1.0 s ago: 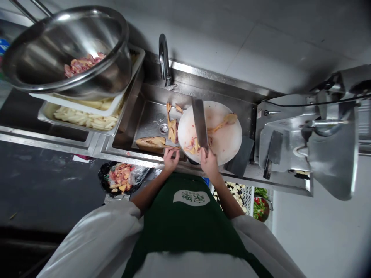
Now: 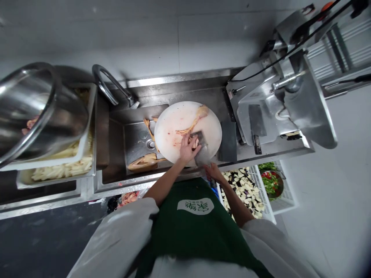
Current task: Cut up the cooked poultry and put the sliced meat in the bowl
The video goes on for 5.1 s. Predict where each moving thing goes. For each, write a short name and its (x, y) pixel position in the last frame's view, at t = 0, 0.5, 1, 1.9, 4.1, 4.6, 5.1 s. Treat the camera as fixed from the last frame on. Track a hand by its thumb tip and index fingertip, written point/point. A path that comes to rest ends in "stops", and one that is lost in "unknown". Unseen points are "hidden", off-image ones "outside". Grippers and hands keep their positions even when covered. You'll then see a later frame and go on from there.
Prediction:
steel cleaver: (202, 152) (117, 142) (154, 145) (202, 150) (208, 144) (215, 144) (207, 141)
handful of chopped poultry: (195, 142) (91, 133) outside outside hidden hidden hidden
long bony poultry leg: (196, 120) (196, 120) (196, 120) (196, 120) (196, 120) (197, 118) (182, 130)
left hand: (199, 146)/(197, 137) (95, 128)/(80, 120) outside outside unknown
right hand: (202, 164)/(205, 168) (139, 160)/(141, 162) (160, 165)/(164, 168) (203, 168)/(206, 173) (211, 159)/(210, 162) (219, 161)/(217, 164) unknown

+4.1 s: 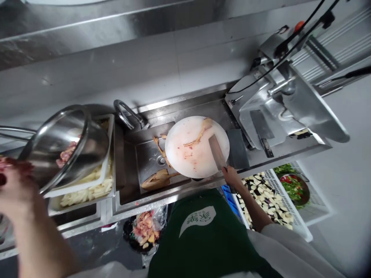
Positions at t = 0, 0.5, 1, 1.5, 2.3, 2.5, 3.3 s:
steel cleaver: (217, 153) (224, 152) (216, 150) (209, 148) (189, 148) (189, 146) (195, 161)
long bony poultry leg: (201, 133) (202, 130) (189, 143) (187, 157) (194, 172) (193, 168) (196, 170)
right hand: (223, 167)/(223, 171) (231, 169)/(230, 172) unknown

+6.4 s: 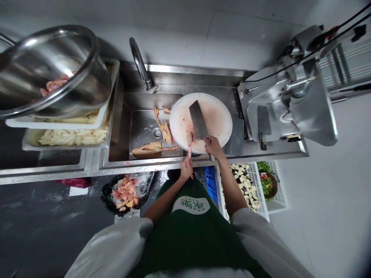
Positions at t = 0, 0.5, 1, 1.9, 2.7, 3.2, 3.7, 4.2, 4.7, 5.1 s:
steel cleaver: (199, 121) (192, 126) (188, 129) (188, 129) (194, 101) (213, 125) (223, 128) (201, 118) (210, 118) (210, 118)
long bony poultry leg: (190, 147) (189, 146) (188, 146) (186, 146) (175, 143) (191, 121) (207, 98) stops
dark red chunk of poultry meat: hidden hidden hidden hidden (186, 129) (186, 129) (195, 133) (179, 116) (186, 128) (186, 128)
right hand: (204, 137)/(202, 140) (195, 146)/(194, 147) (194, 146)/(192, 147) (193, 144)/(192, 145) (198, 131)/(196, 131) (215, 143)/(212, 147) (228, 145)/(226, 150) (211, 134)/(210, 137) (218, 132)/(218, 135) (218, 132)/(218, 136)

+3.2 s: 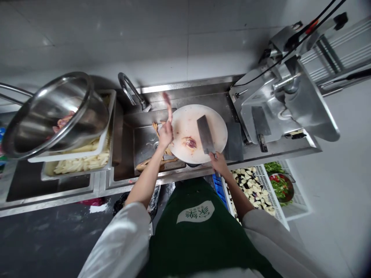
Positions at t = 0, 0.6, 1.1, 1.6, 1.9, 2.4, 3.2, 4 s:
steel cleaver: (205, 135) (216, 137) (194, 130) (203, 128) (203, 129) (203, 130) (203, 129) (184, 137)
long bony poultry leg: (183, 136) (195, 113) stops
dark red chunk of poultry meat: (190, 143) (188, 146) (171, 133) (182, 141) (182, 141) (182, 141) (187, 144) (184, 145)
right hand: (209, 153)/(208, 157) (223, 153)/(223, 159) (205, 144)/(205, 147) (212, 141)/(213, 144) (213, 141)/(213, 144) (212, 142)/(213, 145) (211, 141)/(211, 144) (194, 148)/(194, 149)

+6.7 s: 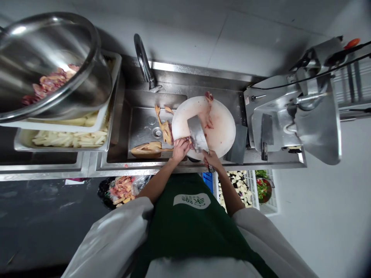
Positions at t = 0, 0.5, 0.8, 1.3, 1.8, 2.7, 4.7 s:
steel cleaver: (198, 134) (192, 133) (190, 133) (188, 133) (209, 121) (186, 144) hidden
long bony poultry leg: (209, 110) (209, 110) (209, 110) (209, 110) (209, 110) (210, 108) (176, 134)
dark red chunk of poultry meat: (190, 143) (189, 141) (191, 142) (194, 141) (215, 134) stops
left hand: (190, 145)/(191, 143) (183, 145)/(184, 143) (189, 146)/(190, 144) (186, 145)/(188, 143) (187, 143)/(187, 142) (214, 113)/(216, 115) (170, 128)/(167, 131)
right hand: (201, 150)/(200, 156) (198, 149)/(195, 149) unknown

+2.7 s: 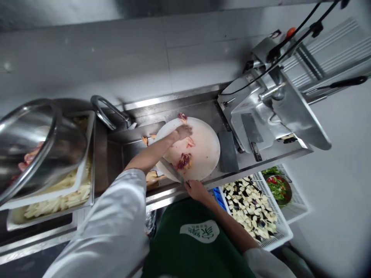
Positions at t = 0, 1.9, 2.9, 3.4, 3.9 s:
steel cleaver: (171, 171) hidden (176, 140) (184, 145) (190, 149)
long bony poultry leg: (185, 127) (162, 161) (158, 164) (148, 165) (169, 166)
left hand: (190, 131)/(191, 133) (152, 159)/(149, 163) (148, 162)/(146, 165) (142, 162)/(141, 166) (164, 165)/(163, 168)

